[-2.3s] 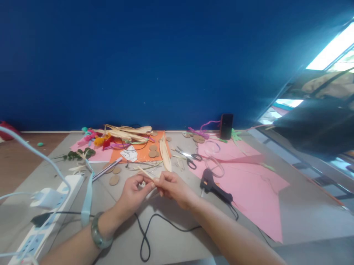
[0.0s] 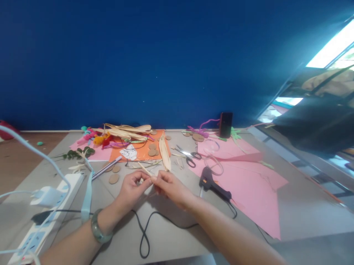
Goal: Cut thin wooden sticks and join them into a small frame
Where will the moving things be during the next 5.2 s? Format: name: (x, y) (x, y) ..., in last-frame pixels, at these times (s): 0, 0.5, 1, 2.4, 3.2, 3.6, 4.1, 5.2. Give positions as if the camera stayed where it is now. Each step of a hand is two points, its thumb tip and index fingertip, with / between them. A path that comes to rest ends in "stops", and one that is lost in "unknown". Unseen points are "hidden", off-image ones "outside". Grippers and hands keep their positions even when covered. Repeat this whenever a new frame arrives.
long pale wooden stick: (154, 178) (170, 167) (158, 186) (168, 172) (161, 172) (154, 178) stops
small corn husk strip: (152, 180) (150, 170) (139, 179) (154, 184) (152, 176) (153, 180) (153, 183) (152, 184)
left hand: (152, 179)/(150, 183) (146, 173)/(144, 176) (135, 178)/(135, 182) (154, 184)/(151, 186) (152, 176)/(149, 180) (154, 178)/(151, 182) stops
right hand: (151, 176)/(159, 185) (166, 164)/(173, 174) (157, 191)/(157, 191) (157, 177)/(159, 173) (153, 176)/(159, 176) (152, 176)/(159, 184) (154, 176)/(163, 184) (152, 176)/(158, 186)

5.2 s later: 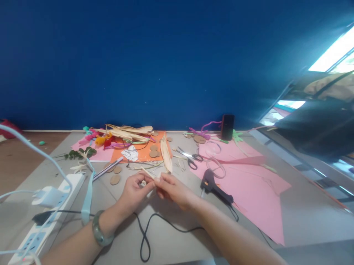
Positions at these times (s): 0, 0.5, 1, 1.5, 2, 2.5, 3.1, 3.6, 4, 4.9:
long pale wooden stick: (156, 181) (173, 174) (155, 179) (156, 181) (162, 176) (156, 179) (167, 169) (159, 177) (163, 178) (166, 178)
small corn husk strip: (154, 185) (152, 176) (153, 180) (155, 183) (156, 178) (152, 180) (151, 170) (142, 178) (143, 177) (154, 181)
left hand: (155, 182)/(153, 186) (152, 177)/(149, 181) (153, 176)/(150, 180) (155, 181)/(151, 183) (153, 179)/(150, 181) (153, 177)/(151, 180) (148, 175)/(145, 179) (138, 179)/(138, 182) (143, 175)/(143, 179) (152, 180)/(151, 182)
right hand: (154, 178)/(160, 188) (168, 163)/(171, 174) (154, 179)/(159, 185) (154, 178)/(163, 186) (161, 171)/(168, 179) (151, 181)/(160, 184) (163, 166)/(169, 175) (157, 184)/(160, 185) (159, 182)/(162, 185) (156, 180)/(159, 181)

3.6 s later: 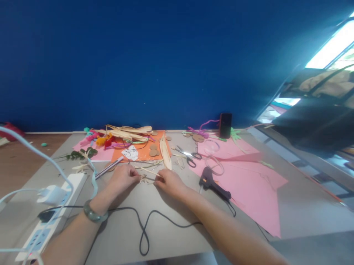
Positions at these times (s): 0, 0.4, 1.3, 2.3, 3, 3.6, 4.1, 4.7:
long pale wooden stick: (159, 175) (162, 175) (165, 175) (168, 171) (167, 173) (167, 171) (157, 177) (156, 177)
small corn husk strip: (143, 177) (143, 175) (154, 178) stops
left hand: (139, 177)/(138, 180) (143, 173)/(143, 177) (152, 178)/(151, 180) (154, 179)/(151, 180) (155, 180)/(153, 182) (156, 179)/(152, 181) (153, 174)/(151, 177) (156, 178)/(154, 181)
right hand: (157, 182)/(159, 183) (159, 180)/(162, 182) (156, 177)/(159, 179) (158, 174)/(161, 170) (155, 176)/(159, 174) (158, 171)/(160, 171) (153, 178)/(155, 180) (153, 177)/(163, 182)

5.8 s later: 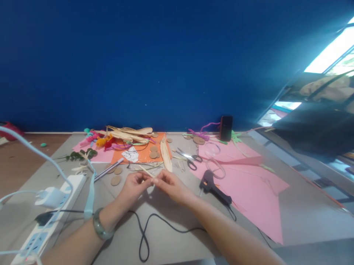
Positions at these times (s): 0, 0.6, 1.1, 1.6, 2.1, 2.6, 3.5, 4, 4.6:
long pale wooden stick: (155, 179) (159, 179) (172, 173) (156, 180) (167, 169) (155, 177) (159, 175) (156, 176) (160, 168)
small corn husk strip: (153, 181) (156, 182) (156, 177) (153, 183) (156, 177) (152, 180) (153, 176) (153, 178) (153, 165)
left hand: (155, 179)/(152, 182) (155, 181)/(153, 183) (155, 180)/(151, 183) (158, 182)/(155, 184) (154, 179)/(151, 181) (154, 176)/(152, 180) (153, 175)/(151, 178) (153, 175)/(151, 177) (152, 166)/(152, 168)
right hand: (153, 179)/(160, 183) (157, 177)/(167, 184) (167, 165)/(173, 174) (153, 179)/(163, 185) (165, 165)/(173, 175) (152, 176)/(160, 183) (155, 174)/(162, 178) (151, 174)/(160, 180) (156, 163)/(161, 168)

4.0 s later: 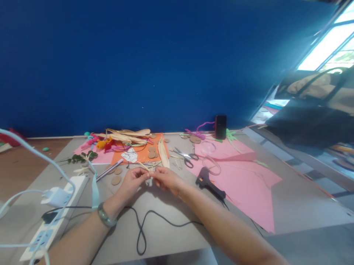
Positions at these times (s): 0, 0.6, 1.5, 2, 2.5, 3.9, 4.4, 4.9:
long pale wooden stick: (153, 174) (157, 166) (156, 161) (151, 164) (155, 161) (164, 159) (168, 157) (168, 158)
small corn husk strip: (150, 176) (151, 164) (152, 164) (149, 163) (150, 164) (140, 179) (140, 179) hidden
left hand: (150, 173)/(149, 176) (150, 164)/(149, 166) (151, 165)/(149, 167) (150, 163)/(148, 166) (149, 164)/(148, 167) (136, 178)/(135, 181) (134, 174)/(134, 179) (141, 173)/(139, 177)
right hand: (149, 172)/(158, 178) (153, 162)/(158, 166) (152, 158)/(159, 164) (147, 161)/(153, 168) (152, 156)/(157, 164) (162, 162)/(165, 164) (167, 158)/(168, 160) (169, 158)/(168, 158)

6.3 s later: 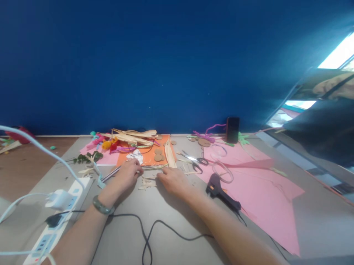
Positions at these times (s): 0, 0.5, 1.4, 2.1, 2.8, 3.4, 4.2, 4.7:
long pale wooden stick: (162, 171) (164, 168) (167, 170) (167, 172) (171, 167) (166, 173) (193, 176) (193, 176)
left hand: (137, 172)/(143, 176) (138, 174)/(144, 178) (154, 178)/(155, 179) (153, 174)/(153, 178) (148, 167)/(149, 167) (142, 167)/(143, 167) (143, 168)/(144, 168) (142, 161)/(140, 162)
right hand: (164, 178)/(163, 181) (167, 176)/(167, 179) (169, 170)/(168, 171) (166, 173)/(165, 174) (168, 170)/(168, 174) (165, 175)/(167, 180) (169, 224)/(158, 222) unknown

